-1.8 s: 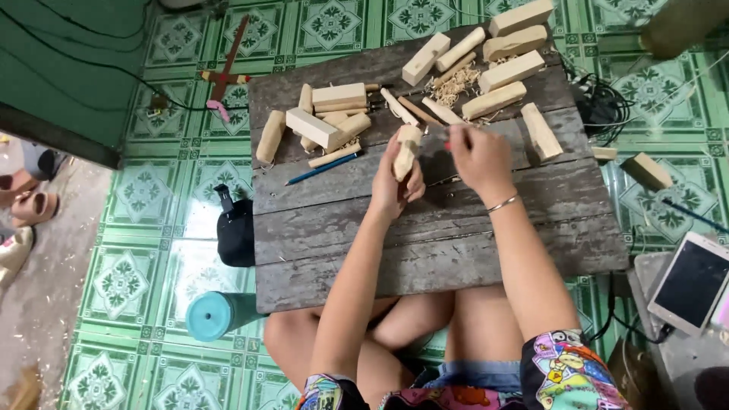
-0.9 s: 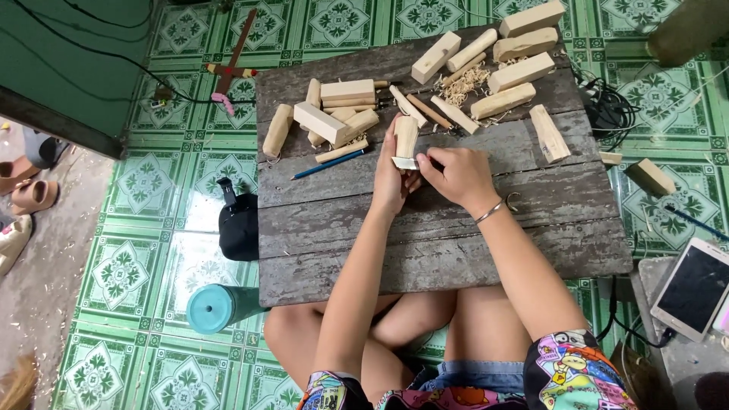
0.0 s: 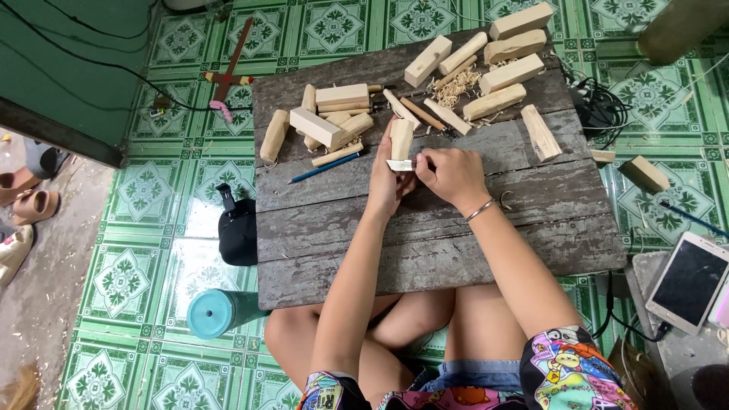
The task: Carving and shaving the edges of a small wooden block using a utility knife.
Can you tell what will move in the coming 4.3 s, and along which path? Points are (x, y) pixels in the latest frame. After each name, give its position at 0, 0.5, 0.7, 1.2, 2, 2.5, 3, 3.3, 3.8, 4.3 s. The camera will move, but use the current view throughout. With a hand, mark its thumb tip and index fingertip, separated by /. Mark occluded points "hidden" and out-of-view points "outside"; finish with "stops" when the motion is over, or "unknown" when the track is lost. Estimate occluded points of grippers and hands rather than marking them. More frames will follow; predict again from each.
partly carved wooden block: (401, 145) (411, 151) (402, 146) (392, 143) (393, 144) (399, 145) (408, 149) (413, 149) (414, 150) (396, 149)
red utility knife: (413, 165) (441, 140) (420, 160) (417, 146) (414, 167) (419, 164) (431, 153) (435, 147) (438, 144) (427, 148)
left hand: (385, 137)/(396, 116) (397, 140)/(408, 123) (388, 140)/(398, 120) (377, 135)/(381, 116) (380, 133)/(389, 113) (385, 137)/(396, 115) (395, 141)/(406, 117) (399, 141)/(410, 119) (403, 142)/(414, 121) (385, 136)/(399, 121)
right hand: (417, 155)/(436, 173) (446, 134)/(453, 152) (427, 146)/(438, 168) (426, 142)/(424, 143) (419, 151)/(437, 179) (430, 147)/(442, 178) (446, 138)/(452, 169) (451, 137)/(455, 158) (459, 132)/(456, 156) (419, 157)/(425, 141)

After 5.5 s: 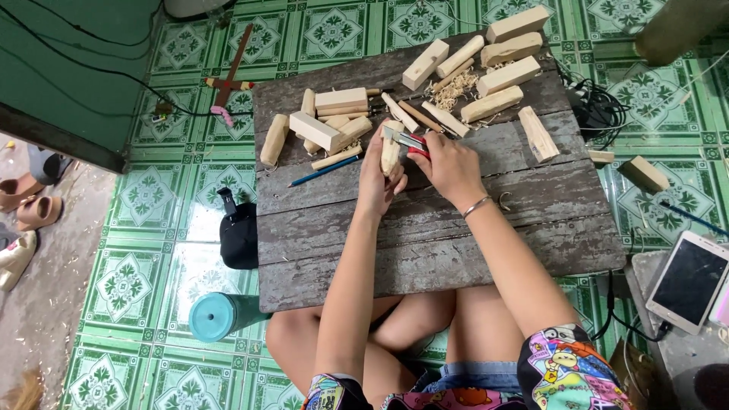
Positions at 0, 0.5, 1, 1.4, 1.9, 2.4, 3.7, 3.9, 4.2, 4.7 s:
partly carved wooden block: (391, 149) (416, 156) (385, 149) (388, 148) (394, 147) (394, 147) (403, 152) (403, 152) (413, 157) (391, 148)
red utility knife: (415, 143) (457, 118) (419, 162) (417, 167) (414, 168) (412, 166) (425, 153) (425, 151) (455, 123) (418, 163)
left hand: (378, 137)/(389, 119) (406, 144)/(415, 125) (371, 146)/(392, 137) (371, 142)/(398, 143) (385, 140)/(400, 159) (383, 140)/(392, 122) (394, 144)/(406, 126) (394, 144)/(406, 125) (402, 150)/(415, 134) (377, 139)/(390, 121)
right hand: (411, 157)/(430, 141) (452, 126)/(458, 125) (404, 172)/(422, 165) (403, 173)/(423, 168) (402, 178)/(422, 168) (399, 177)/(425, 167) (408, 167)/(441, 153) (409, 163)/(441, 151) (444, 117)/(461, 136) (404, 172)/(432, 171)

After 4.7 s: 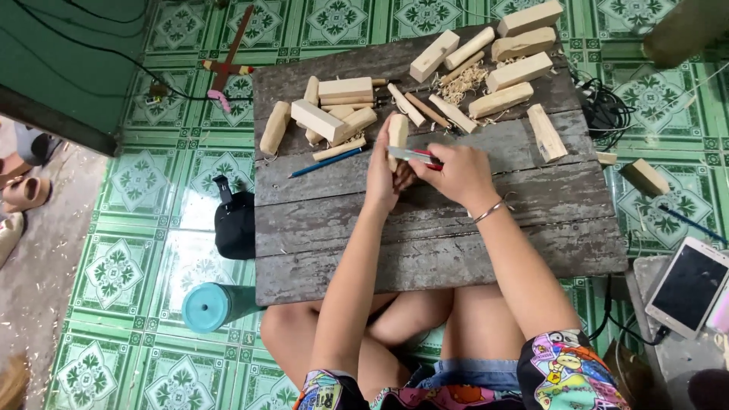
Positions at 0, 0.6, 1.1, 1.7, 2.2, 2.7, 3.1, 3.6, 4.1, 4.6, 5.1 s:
partly carved wooden block: (396, 140) (398, 138) (403, 141) (429, 148) (401, 140) (403, 141) (428, 153) (405, 142) (423, 148) (400, 144) (406, 142)
red utility knife: (424, 157) (421, 160) (426, 153) (485, 115) (424, 157) (427, 152) (463, 117) (430, 150) (478, 121) (496, 129) (503, 130)
left hand: (383, 130)/(396, 112) (384, 129)/(397, 112) (389, 134)/(402, 115) (416, 140)/(430, 123) (388, 130)/(401, 113) (389, 131)/(402, 113) (415, 145)/(428, 126) (393, 134)/(407, 115) (412, 139)/(423, 120) (388, 134)/(400, 117) (397, 137)/(400, 122)
right hand: (409, 165)/(437, 166) (407, 168)/(436, 166) (410, 166)/(441, 157) (467, 118)/(489, 130) (411, 164)/(435, 159) (409, 165)/(442, 157) (447, 114)/(467, 137) (413, 159)/(442, 163) (454, 119)/(479, 140) (527, 103)/(496, 141) (537, 106)/(511, 135)

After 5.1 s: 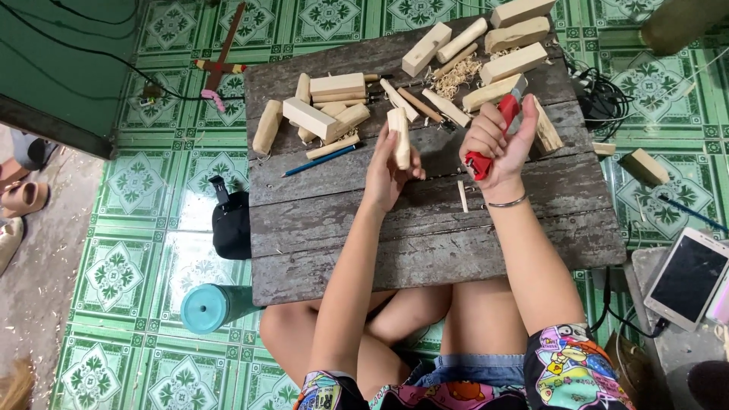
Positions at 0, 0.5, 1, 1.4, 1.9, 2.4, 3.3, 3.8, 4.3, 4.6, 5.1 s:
partly carved wooden block: (400, 138) (401, 149) (390, 151) (386, 142) (383, 141) (386, 141) (393, 143) (385, 138) (387, 138) (392, 141) (402, 144)
red utility knife: (498, 123) (454, 133) (422, 158) (419, 159) (413, 165) (414, 160) (425, 151) (417, 159) (414, 159) (418, 155) (429, 141)
left hand: (391, 133)/(394, 117) (395, 132)/(407, 129) (376, 132)/(407, 132) (372, 127)/(396, 141) (367, 121)/(386, 114) (373, 129)/(382, 123) (379, 129)/(391, 114) (371, 123)/(383, 111) (374, 124)/(381, 114) (381, 128)/(391, 112) (389, 131)/(399, 113)
right hand: (531, 98)/(505, 128) (427, 135)/(443, 139) (404, 163)/(433, 165) (404, 166)/(430, 165) (396, 174)/(431, 174) (398, 171)/(427, 166) (409, 161)/(433, 161) (402, 168)/(432, 167) (400, 169)/(430, 166) (401, 162)/(435, 168) (409, 146)/(444, 155)

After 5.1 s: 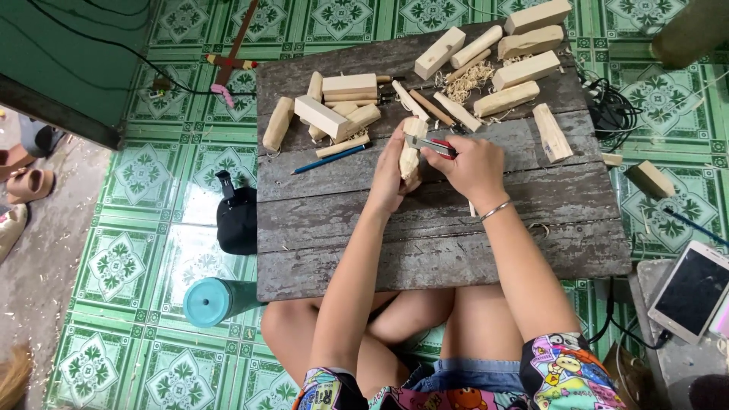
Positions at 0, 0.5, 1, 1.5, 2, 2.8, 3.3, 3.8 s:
partly carved wooden block: (411, 148) (427, 154) (400, 144) (399, 140) stops
red utility knife: (439, 146) (493, 113) (429, 164) (426, 168) (427, 166) stops
left hand: (399, 135)/(410, 117) (416, 140)/(429, 123) (387, 131)/(401, 112) (386, 131)/(398, 116) (383, 129)/(394, 114) (382, 129)/(392, 115) (385, 130)/(397, 119) (383, 132)/(402, 120)
right hand: (419, 150)/(453, 161) (478, 110)/(488, 134) (413, 172)/(444, 175) (412, 174)/(444, 178) (410, 174)/(440, 177) (409, 172)/(440, 172) stops

